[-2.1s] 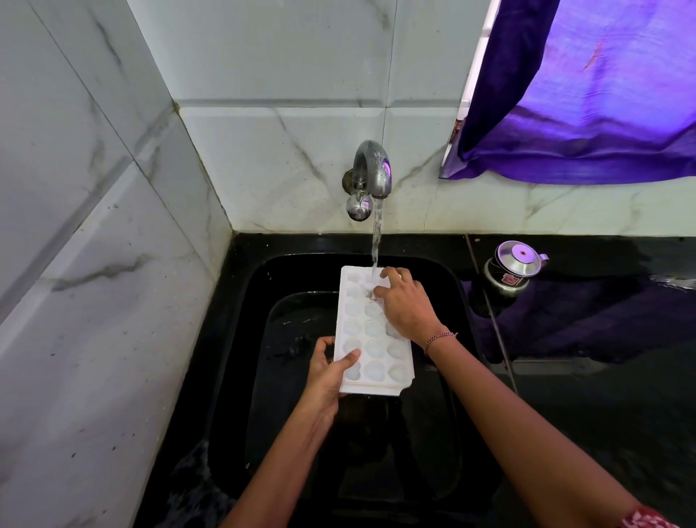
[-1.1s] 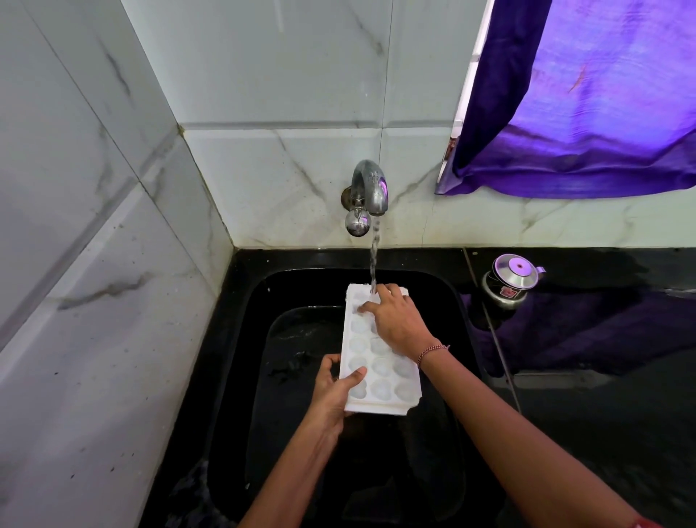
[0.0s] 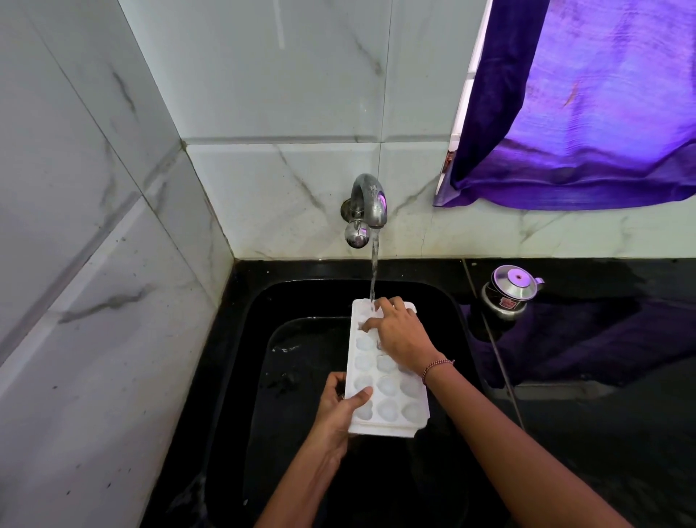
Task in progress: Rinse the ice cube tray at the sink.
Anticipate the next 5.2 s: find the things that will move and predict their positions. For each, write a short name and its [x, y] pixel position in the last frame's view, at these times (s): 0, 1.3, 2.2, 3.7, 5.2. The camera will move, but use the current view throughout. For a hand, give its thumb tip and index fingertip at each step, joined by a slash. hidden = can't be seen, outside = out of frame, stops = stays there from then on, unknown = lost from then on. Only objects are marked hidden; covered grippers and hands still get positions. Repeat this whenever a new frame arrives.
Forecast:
white ice cube tray: [386, 366] [384, 370] [374, 373] [366, 360] [355, 339]
left hand: [374, 392]/[359, 381] [372, 398]/[355, 386] [362, 402]/[348, 390] [347, 381]/[341, 372] [370, 282]/[370, 286]
right hand: [375, 332]/[359, 319] [376, 318]/[361, 305] [371, 324]/[368, 314] [353, 324]/[358, 297] [366, 306]/[372, 297]

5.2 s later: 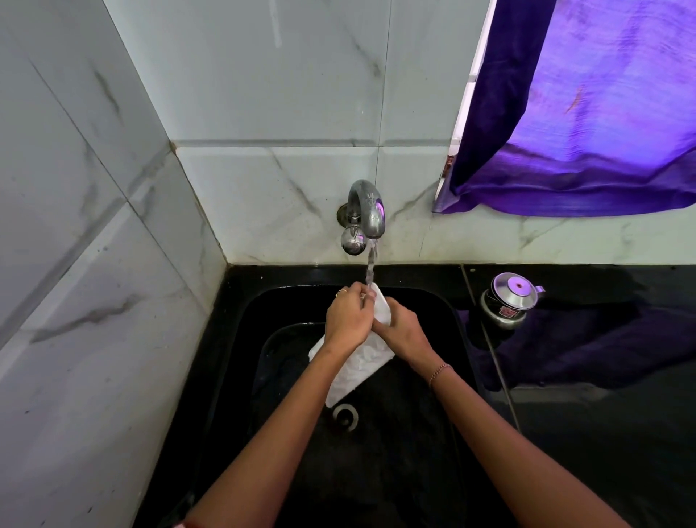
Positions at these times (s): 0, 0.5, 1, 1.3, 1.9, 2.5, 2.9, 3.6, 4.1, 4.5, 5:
white ice cube tray: [352, 348] [363, 349] [354, 334] [346, 330] [361, 321] [346, 330] [358, 335] [346, 343] [354, 334] [356, 319] [379, 319]
left hand: [368, 289]/[368, 292] [352, 311]/[355, 302] [301, 365]/[313, 358] [302, 369]/[303, 352] [314, 355]/[317, 342] [302, 366]/[301, 352] [301, 360]/[305, 348] [259, 357]/[299, 354] [285, 334]/[309, 333] [290, 319]/[314, 320] [308, 319]/[329, 319]
right hand: [363, 314]/[370, 304] [363, 319]/[369, 296] [387, 289]/[386, 282] [380, 284]/[394, 259] [317, 390]/[316, 351] [363, 327]/[373, 288] [315, 345]/[305, 312] [415, 282]/[392, 294] [410, 332]/[406, 298] [407, 313]/[416, 277] [340, 326]/[357, 286]

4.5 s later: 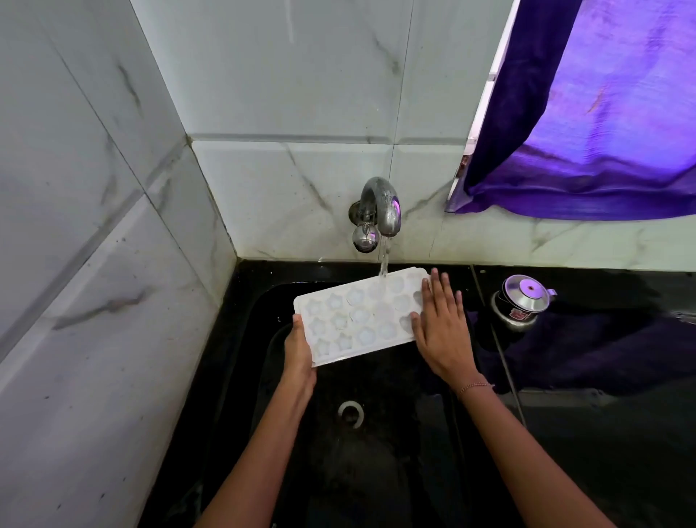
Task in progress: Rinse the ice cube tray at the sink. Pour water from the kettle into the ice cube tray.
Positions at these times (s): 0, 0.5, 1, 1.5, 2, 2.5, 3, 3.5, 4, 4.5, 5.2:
white ice cube tray: [365, 317] [389, 317] [382, 314] [363, 319] [365, 324] [332, 343] [374, 343] [365, 334] [375, 346] [367, 340] [381, 342]
left hand: [300, 314]/[324, 317] [318, 315]/[339, 316] [312, 312]/[334, 319] [295, 318]/[315, 314] [295, 328]/[314, 324] [264, 344]/[282, 340] [302, 338]/[324, 336] [291, 323]/[313, 322] [305, 366]/[309, 348] [294, 358]/[291, 349] [305, 344]/[301, 333]
right hand: [418, 312]/[428, 277] [350, 323]/[368, 284] [326, 376]/[322, 334] [398, 320]/[415, 287] [334, 344]/[323, 310] [359, 222]/[362, 239] [359, 222]/[358, 246] [432, 328]/[427, 330] [445, 340]/[438, 340] [442, 348]/[444, 334] [465, 356]/[466, 341]

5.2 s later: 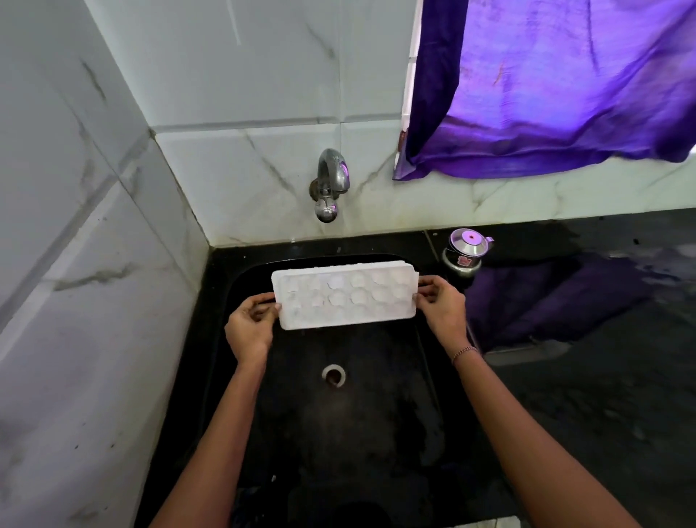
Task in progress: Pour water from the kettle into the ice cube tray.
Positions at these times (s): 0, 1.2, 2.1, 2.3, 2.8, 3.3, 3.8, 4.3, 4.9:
white ice cube tray: [345, 295] [515, 327] [509, 323] stops
small steel kettle: [467, 250] [467, 250] [467, 250] [467, 250] [467, 250] [478, 241] [511, 266] [511, 279] [502, 283]
left hand: [279, 306]/[274, 297] [447, 325]/[456, 330] [439, 304]/[430, 298] [452, 263]/[436, 261] [449, 242]/[453, 243] [455, 229]/[465, 229] [466, 271]/[466, 265] [446, 316]/[438, 315] [444, 317]/[436, 313]
right hand: [417, 297]/[416, 284] [571, 316]/[572, 331] [558, 277]/[554, 276] [517, 241]/[515, 248] [479, 237]/[487, 246] [484, 222]/[500, 237] [520, 240]/[543, 259] [519, 251]/[541, 270] [506, 254]/[529, 272]

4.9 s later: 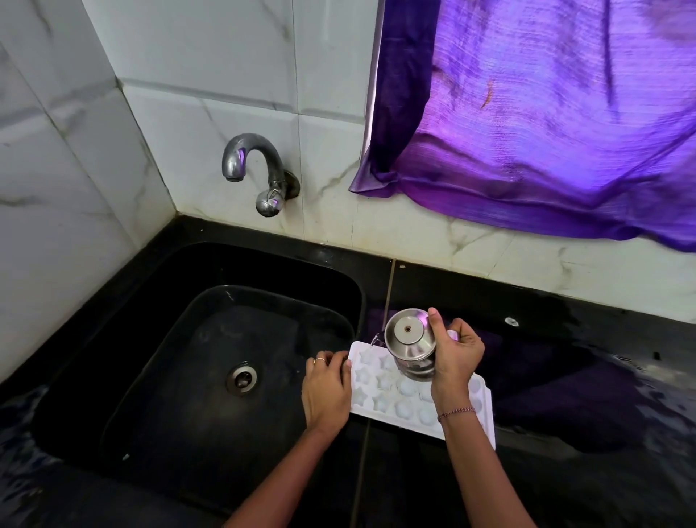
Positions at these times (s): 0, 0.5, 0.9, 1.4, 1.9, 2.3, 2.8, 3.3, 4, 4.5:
small steel kettle: [413, 343] [415, 343] [417, 343] [430, 345] [445, 355] [443, 355] [442, 356] [451, 358] [468, 365] [465, 365]
left hand: [345, 359]/[345, 352] [344, 358]/[336, 333] [344, 358]/[337, 332] [342, 357]/[331, 327] [342, 359]/[334, 329] [341, 359]/[333, 331] stops
right hand: [432, 311]/[447, 342] [432, 310]/[450, 343] [434, 311]/[449, 343] [452, 315]/[467, 345] [466, 323]/[485, 357] [460, 321]/[482, 357] [460, 322]/[480, 356] [477, 329]/[494, 363] [487, 332]/[507, 367] [482, 332]/[505, 368]

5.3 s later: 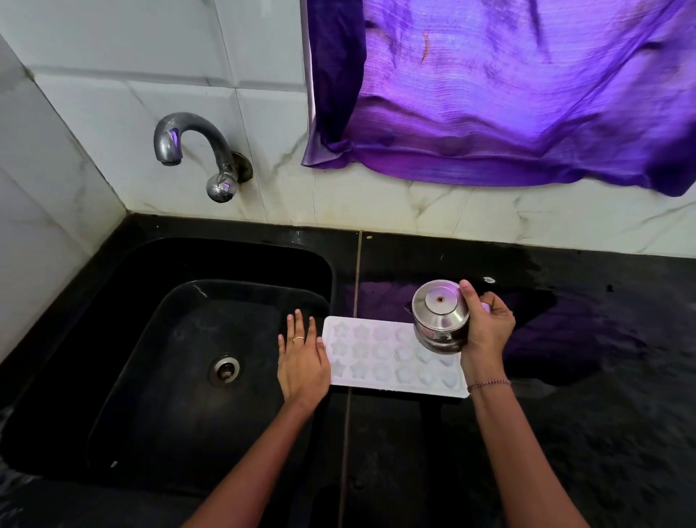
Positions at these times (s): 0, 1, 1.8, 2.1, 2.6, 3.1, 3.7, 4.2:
small steel kettle: [440, 315] [458, 328] [463, 326] [472, 328] [485, 332] [481, 333] [491, 330] [505, 333]
left hand: [315, 336]/[305, 312] [323, 335]/[318, 308] stops
right hand: [461, 283]/[479, 313] [475, 295]/[495, 326] [486, 294]/[500, 326] [497, 298]/[512, 329] [507, 301]/[523, 334] [501, 302]/[518, 335] [515, 299]/[532, 333] [525, 305]/[546, 340]

